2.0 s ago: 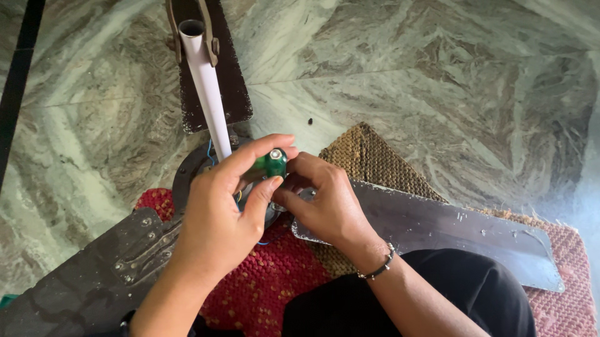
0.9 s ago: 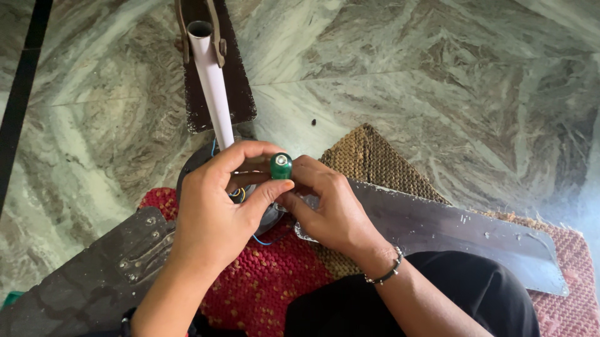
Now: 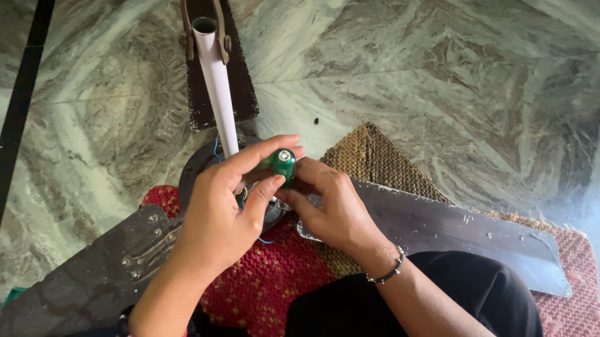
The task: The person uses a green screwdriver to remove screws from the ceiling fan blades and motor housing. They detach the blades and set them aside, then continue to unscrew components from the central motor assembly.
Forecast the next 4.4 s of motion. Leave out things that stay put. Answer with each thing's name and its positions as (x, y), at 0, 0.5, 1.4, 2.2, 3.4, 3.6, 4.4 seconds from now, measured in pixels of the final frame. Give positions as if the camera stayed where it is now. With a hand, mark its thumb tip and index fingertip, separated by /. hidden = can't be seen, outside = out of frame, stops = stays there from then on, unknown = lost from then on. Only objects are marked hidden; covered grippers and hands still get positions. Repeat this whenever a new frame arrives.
green-handled screwdriver: (283, 166) (282, 167) (288, 170) (272, 181) (270, 173) (267, 175) (261, 180)
left hand: (283, 179)/(296, 141) (291, 183)/(282, 156) (288, 186)/(287, 154) (296, 189)/(294, 147) (279, 187)/(268, 133) (274, 189)/(271, 132) (279, 182)/(270, 135)
right hand: (282, 196)/(281, 174) (282, 199)/(279, 175) (281, 204)/(278, 176) (278, 198)/(278, 174) (280, 197)/(276, 176) (274, 196)/(274, 181) (280, 201)/(277, 190)

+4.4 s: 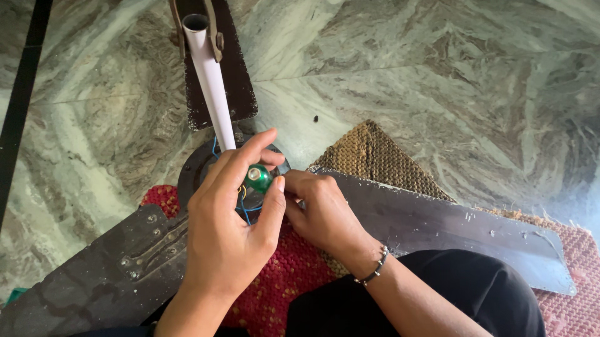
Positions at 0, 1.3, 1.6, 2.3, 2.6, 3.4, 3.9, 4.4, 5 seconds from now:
green-handled screwdriver: (260, 180) (269, 188) (271, 180) (280, 169) (281, 174) (287, 179) (285, 180) (280, 173) (280, 176)
left hand: (278, 182)/(269, 134) (284, 194)/(281, 165) (295, 185)/(266, 174) (288, 182)/(274, 166) (298, 185)/(279, 162) (299, 187)/(277, 171) (289, 196)/(280, 176) (279, 192)/(276, 174) (292, 192)/(277, 171)

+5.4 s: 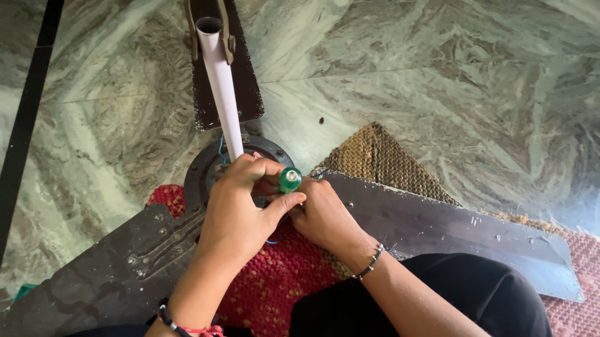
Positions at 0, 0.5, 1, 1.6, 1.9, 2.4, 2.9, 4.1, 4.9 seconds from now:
green-handled screwdriver: (290, 181) (296, 179) (295, 183) (293, 181) (291, 181) (289, 190) (287, 185) (285, 196) (280, 190)
left hand: (302, 196)/(284, 175) (296, 198)/(292, 178) (298, 201)/(294, 172) (303, 198)/(286, 178) (290, 201)/(285, 180) (301, 206)/(280, 182) (297, 200)/(282, 180) (294, 205)/(289, 180) (300, 205)/(289, 177)
right hand: (293, 205)/(277, 189) (294, 203)/(284, 193) (293, 205)/(279, 194) (293, 206)/(280, 187) (295, 205)/(288, 194) (295, 209)/(285, 195) (292, 204)/(284, 186) (293, 212)/(279, 184) (288, 211)/(279, 189)

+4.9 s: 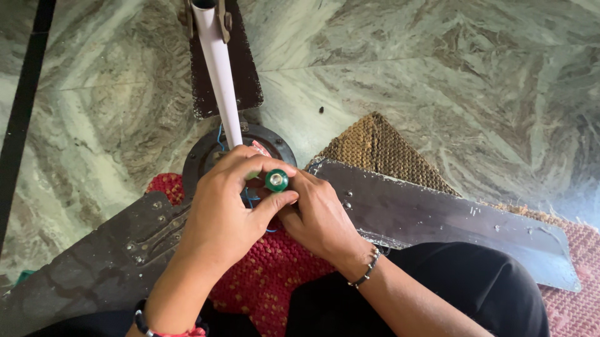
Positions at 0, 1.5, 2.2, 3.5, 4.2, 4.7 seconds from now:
green-handled screwdriver: (277, 182) (296, 154) (294, 155) (286, 151) (288, 155) (287, 160)
left hand: (297, 197)/(286, 169) (291, 173)/(289, 146) (292, 173)/(288, 143) (287, 170)/(281, 138) (289, 170)/(286, 137) (294, 176)/(291, 136)
right hand: (286, 203)/(276, 181) (293, 186)/(286, 165) (284, 180)/(281, 170) (289, 185)/(281, 171) (289, 185)/(280, 163) (289, 188)/(280, 162)

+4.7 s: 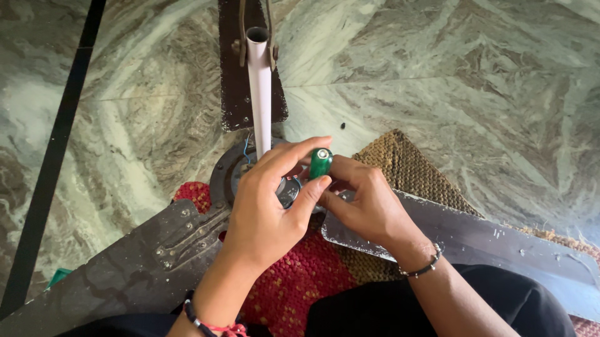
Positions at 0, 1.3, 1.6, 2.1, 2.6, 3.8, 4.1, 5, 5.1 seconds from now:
left hand: (327, 180)/(324, 142) (328, 176)/(311, 150) (323, 183)/(326, 140) (321, 181)/(316, 147) (318, 180)/(318, 142) (319, 181)/(310, 149) (320, 183)/(307, 155) (327, 177)/(317, 146) (324, 173)/(314, 146)
right hand: (317, 192)/(308, 167) (314, 191)/(313, 172) (315, 193)/(313, 171) (314, 193)/(317, 168) (315, 193)/(319, 168) (321, 191)/(319, 169) (321, 194)/(315, 172) (320, 192)/(323, 168) (317, 192)/(320, 171)

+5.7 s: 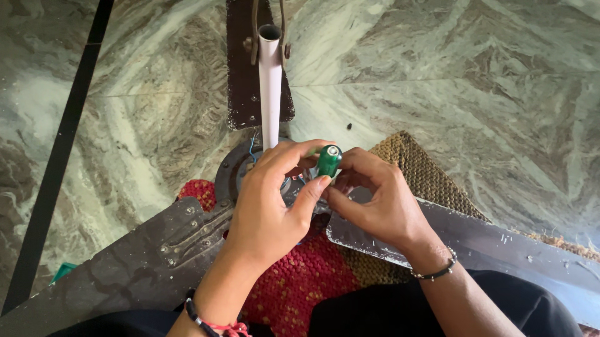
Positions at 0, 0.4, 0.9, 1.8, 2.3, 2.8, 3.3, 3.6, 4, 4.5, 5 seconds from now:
left hand: (326, 178)/(326, 145) (332, 181)/(325, 147) (331, 182)/(324, 146) (329, 183)/(322, 141) (330, 184)/(324, 148) (330, 186)/(328, 147) (326, 185)/(324, 149) (330, 186)/(327, 149) (326, 180)/(324, 148) (341, 185)/(313, 161) (334, 176)/(327, 143)

